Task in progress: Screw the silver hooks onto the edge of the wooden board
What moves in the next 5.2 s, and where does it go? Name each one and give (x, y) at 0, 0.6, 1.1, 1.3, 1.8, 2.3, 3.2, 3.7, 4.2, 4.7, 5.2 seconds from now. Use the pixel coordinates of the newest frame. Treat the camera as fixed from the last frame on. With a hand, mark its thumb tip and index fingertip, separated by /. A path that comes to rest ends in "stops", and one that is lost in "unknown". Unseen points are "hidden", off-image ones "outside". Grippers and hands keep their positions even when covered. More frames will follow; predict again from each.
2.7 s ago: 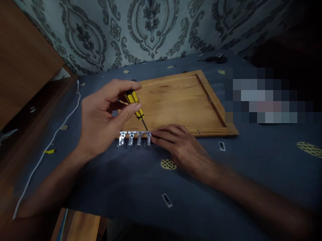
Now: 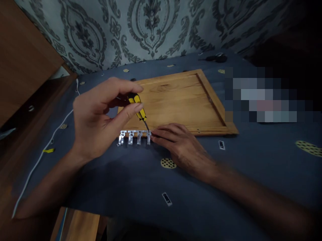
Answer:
yellow and black screwdriver: (140, 111) (142, 113) (143, 114) (144, 115) (135, 106) (143, 113) (144, 114) (143, 115) (137, 109) (143, 115) (143, 116)
left hand: (142, 104)/(150, 90) (146, 106)/(151, 98) (147, 108)/(151, 96) (147, 107)/(153, 96) (138, 100)/(137, 84) (147, 107)/(151, 99) (150, 108)/(155, 99) (145, 106)/(152, 102) (130, 99)/(135, 88) (145, 106)/(147, 101) (145, 108)/(155, 101)

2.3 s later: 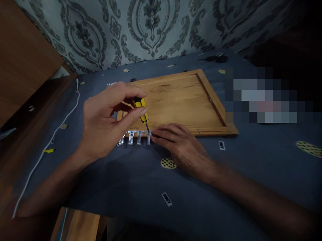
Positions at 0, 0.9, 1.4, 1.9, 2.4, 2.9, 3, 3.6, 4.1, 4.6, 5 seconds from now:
yellow and black screwdriver: (143, 114) (145, 114) (144, 115) (137, 109) (143, 115) (144, 116) (145, 117) (144, 114) (144, 115) (145, 117) (143, 117)
left hand: (147, 108)/(152, 99) (151, 109)/(156, 100) (146, 107)/(153, 102) (130, 100)/(136, 88) (145, 106)/(147, 101) (145, 108)/(155, 102) (148, 109)/(155, 103) (146, 106)/(151, 99) (148, 105)/(157, 102) (150, 107)/(154, 103) (150, 106)/(151, 104)

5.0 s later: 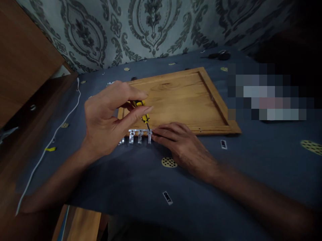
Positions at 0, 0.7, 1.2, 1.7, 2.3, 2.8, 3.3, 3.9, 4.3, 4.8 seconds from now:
left hand: (150, 104)/(151, 102) (149, 104)/(156, 103) (152, 107)/(156, 99) (156, 110)/(159, 100) (155, 103)/(147, 97) (150, 102)/(152, 95) (150, 105)/(158, 97) (152, 104)/(158, 100) (147, 104)/(153, 93) (151, 105)/(159, 94)

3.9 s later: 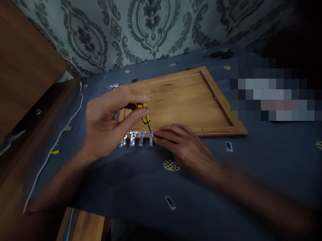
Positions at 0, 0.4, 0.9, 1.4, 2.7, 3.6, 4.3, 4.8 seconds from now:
yellow and black screwdriver: (145, 116) (140, 113) (142, 115) (144, 116) (144, 116) (142, 114) (140, 113) (143, 115)
left hand: (150, 107)/(156, 103) (145, 107)/(151, 96) (150, 108)/(156, 97) (148, 109)/(152, 102) (155, 114)/(156, 100) (150, 108)/(155, 101) (144, 103)/(144, 95) (149, 108)/(150, 102)

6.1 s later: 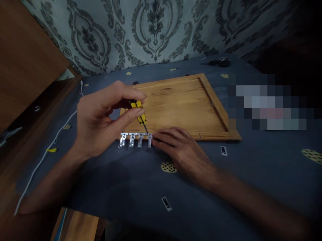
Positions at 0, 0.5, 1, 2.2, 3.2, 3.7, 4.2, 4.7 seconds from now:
yellow and black screwdriver: (141, 116) (144, 118) (147, 121) (110, 100) (100, 126) stops
left hand: (144, 108)/(152, 101) (149, 112)/(154, 106) (152, 115)/(156, 111) (101, 88)/(91, 90) (108, 102)/(106, 98) (110, 105)/(108, 101) (100, 106)/(105, 105) (138, 122)/(136, 121)
right hand: (165, 145)/(148, 144) (166, 145)/(149, 143) (164, 146)/(148, 144) (168, 146)/(148, 143) (172, 144)/(146, 141) (168, 145)/(148, 144) stops

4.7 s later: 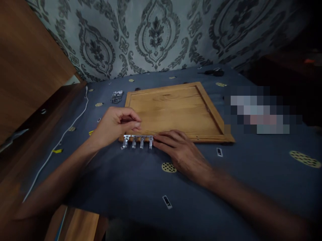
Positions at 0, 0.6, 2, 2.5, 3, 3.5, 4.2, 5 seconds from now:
left hand: (142, 124)/(140, 124) (152, 132)/(155, 133) (150, 135)/(151, 141) (150, 137)/(151, 142) (151, 138)/(152, 142) (150, 132)/(153, 134) (151, 135)/(153, 139) (152, 133)/(152, 136)
right hand: (168, 146)/(149, 144) (163, 147)/(150, 144) stops

